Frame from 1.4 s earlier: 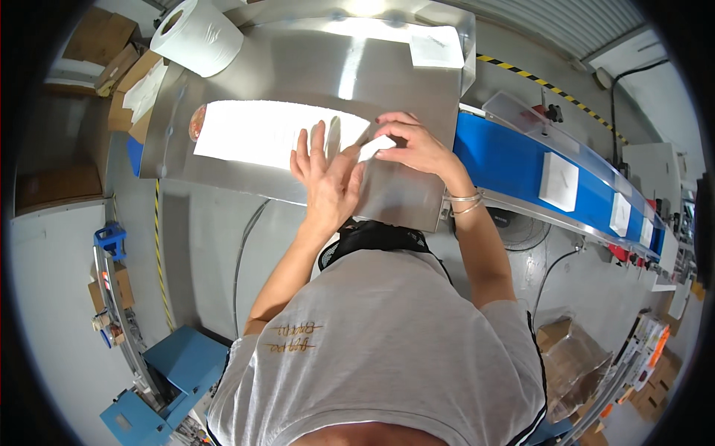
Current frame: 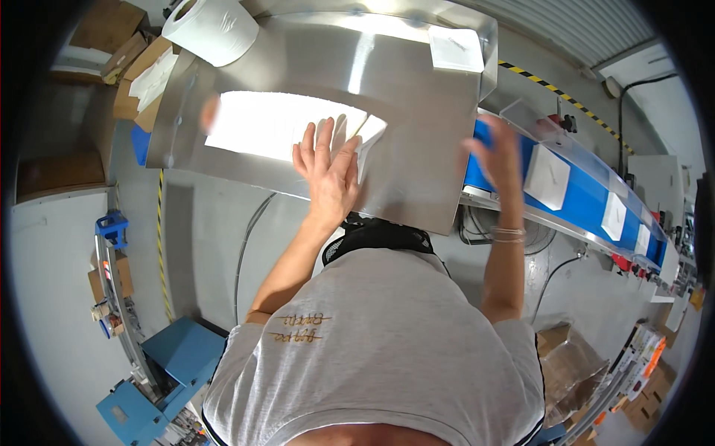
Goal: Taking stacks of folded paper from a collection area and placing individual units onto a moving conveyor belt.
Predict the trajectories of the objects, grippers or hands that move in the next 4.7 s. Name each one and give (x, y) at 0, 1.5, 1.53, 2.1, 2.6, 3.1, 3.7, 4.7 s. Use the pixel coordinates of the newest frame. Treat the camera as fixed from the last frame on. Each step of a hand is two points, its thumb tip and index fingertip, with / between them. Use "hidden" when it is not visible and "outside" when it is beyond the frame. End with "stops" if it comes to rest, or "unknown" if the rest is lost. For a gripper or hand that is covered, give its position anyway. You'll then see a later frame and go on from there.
folded white paper bundle: hidden (514, 159) (516, 159) (607, 210) (607, 210) (607, 210) (607, 210) hidden
folded white paper bundle: hidden hidden hidden (441, 144) (546, 177) stops
folded white paper bundle: hidden hidden hidden hidden (333, 127) (494, 152) (568, 186) (568, 186)
folded white paper bundle: hidden hidden hidden hidden hidden hidden (278, 112) (605, 206)
left hand: (349, 159)/(357, 141) (332, 155)/(337, 134) (333, 155)/(338, 134) (325, 148)/(322, 128) (328, 152)/(336, 137) (314, 146)/(316, 126) (318, 141)/(306, 119) (301, 139)/(293, 120)
right hand: (473, 143)/(487, 121) (516, 145)/(535, 144) (508, 142)/(528, 135) (464, 134)/(467, 127) (387, 142)/(388, 112) (506, 156)/(516, 146) (370, 126)/(372, 114) (386, 125)/(384, 121)

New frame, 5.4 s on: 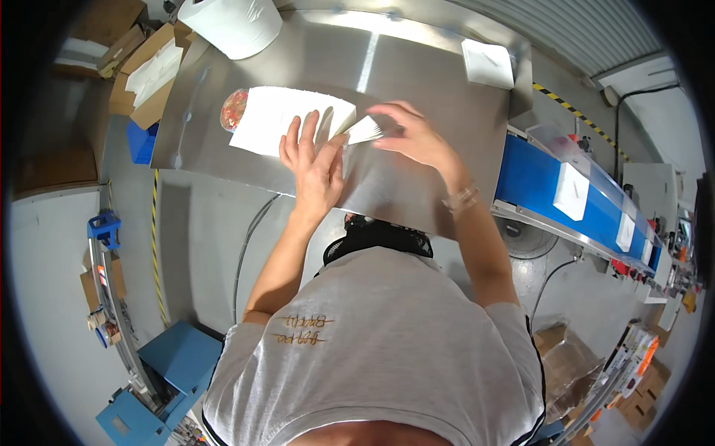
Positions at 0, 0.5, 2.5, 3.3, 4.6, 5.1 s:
folded white paper bundle: (364, 130) (506, 162) (641, 243) (641, 243) hidden hidden
folded white paper bundle: hidden hidden (514, 156) (624, 212) stops
folded white paper bundle: hidden hidden hidden (451, 141) (628, 216) (628, 216)
folded white paper bundle: hidden hidden hidden hidden (511, 153) (600, 196)
left hand: (337, 153)/(342, 137) (324, 146)/(326, 125) (299, 142)/(303, 124) (288, 135)/(289, 117) (276, 133)/(279, 116) (287, 136)/(287, 118)
right hand: (382, 142)/(381, 115) (530, 155)/(526, 159) (537, 170)/(541, 155) (470, 129)/(468, 129) (526, 157)/(539, 157) (322, 127)/(318, 101)

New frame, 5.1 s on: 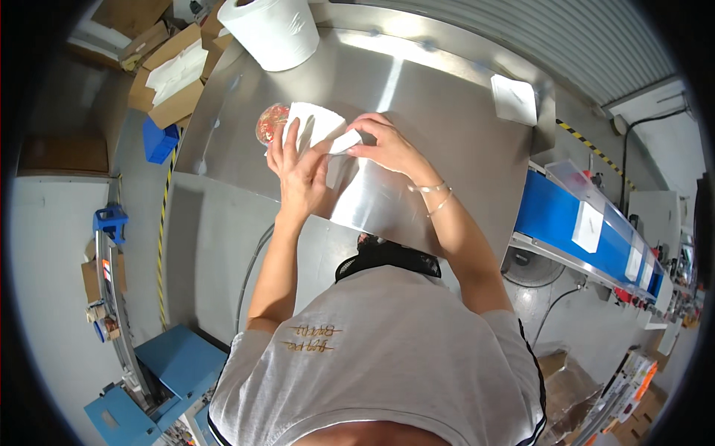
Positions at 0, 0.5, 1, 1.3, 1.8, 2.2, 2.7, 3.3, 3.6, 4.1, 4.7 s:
folded white paper bundle: (346, 142) (523, 189) (567, 214) (567, 214) (567, 214) (567, 214) (567, 214) (567, 214) (567, 214) (567, 214) hidden
folded white paper bundle: hidden hidden (287, 136) (379, 138) (521, 198) (570, 212) (647, 270) stops
folded white paper bundle: hidden hidden hidden hidden hidden hidden (509, 205) (564, 217) (598, 239) stops
folded white paper bundle: hidden hidden hidden hidden hidden hidden hidden hidden hidden (470, 194) (507, 202)
stack of folded white paper: (313, 126) (313, 126) (303, 127) (304, 128) (437, 165) (465, 187) (460, 181) (461, 183) (455, 183) (444, 180) (452, 180)
left hand: (323, 158)/(325, 140) (301, 152)/(305, 135) (311, 159)/(312, 144) (302, 155)/(271, 123) (416, 186)/(410, 164) (444, 210)/(451, 191) (444, 213)/(456, 199) (432, 202)/(442, 184) (429, 205)/(442, 191) (425, 209)/(439, 195) (415, 198)/(428, 189)
right hand: (357, 152)/(354, 125) (536, 184)/(539, 186) (362, 155)/(359, 126) (387, 142)/(389, 134) (510, 182)/(509, 189) (560, 202)/(577, 198) (476, 207)/(480, 178) (566, 210)/(576, 208) (523, 203)/(536, 181) (462, 199)/(462, 174) (513, 198)/(513, 195)

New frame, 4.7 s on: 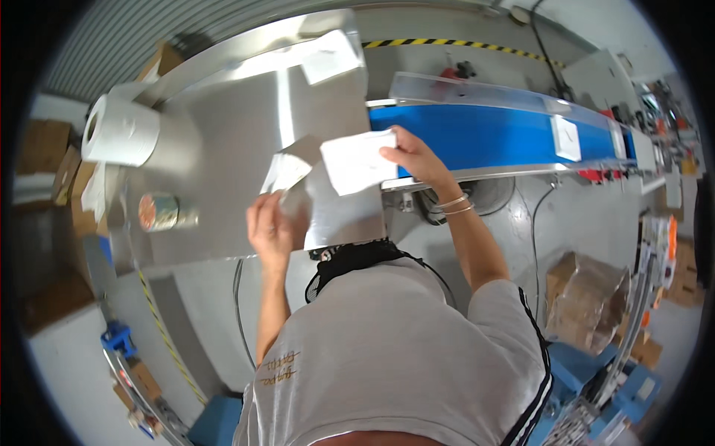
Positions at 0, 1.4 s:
folded white paper bundle: (360, 162) (601, 146)
stack of folded white paper: (286, 175) (522, 133)
left hand: (275, 206)/(278, 193) (409, 168)/(408, 151)
right hand: (383, 150)/(383, 146) (536, 128)/(535, 125)

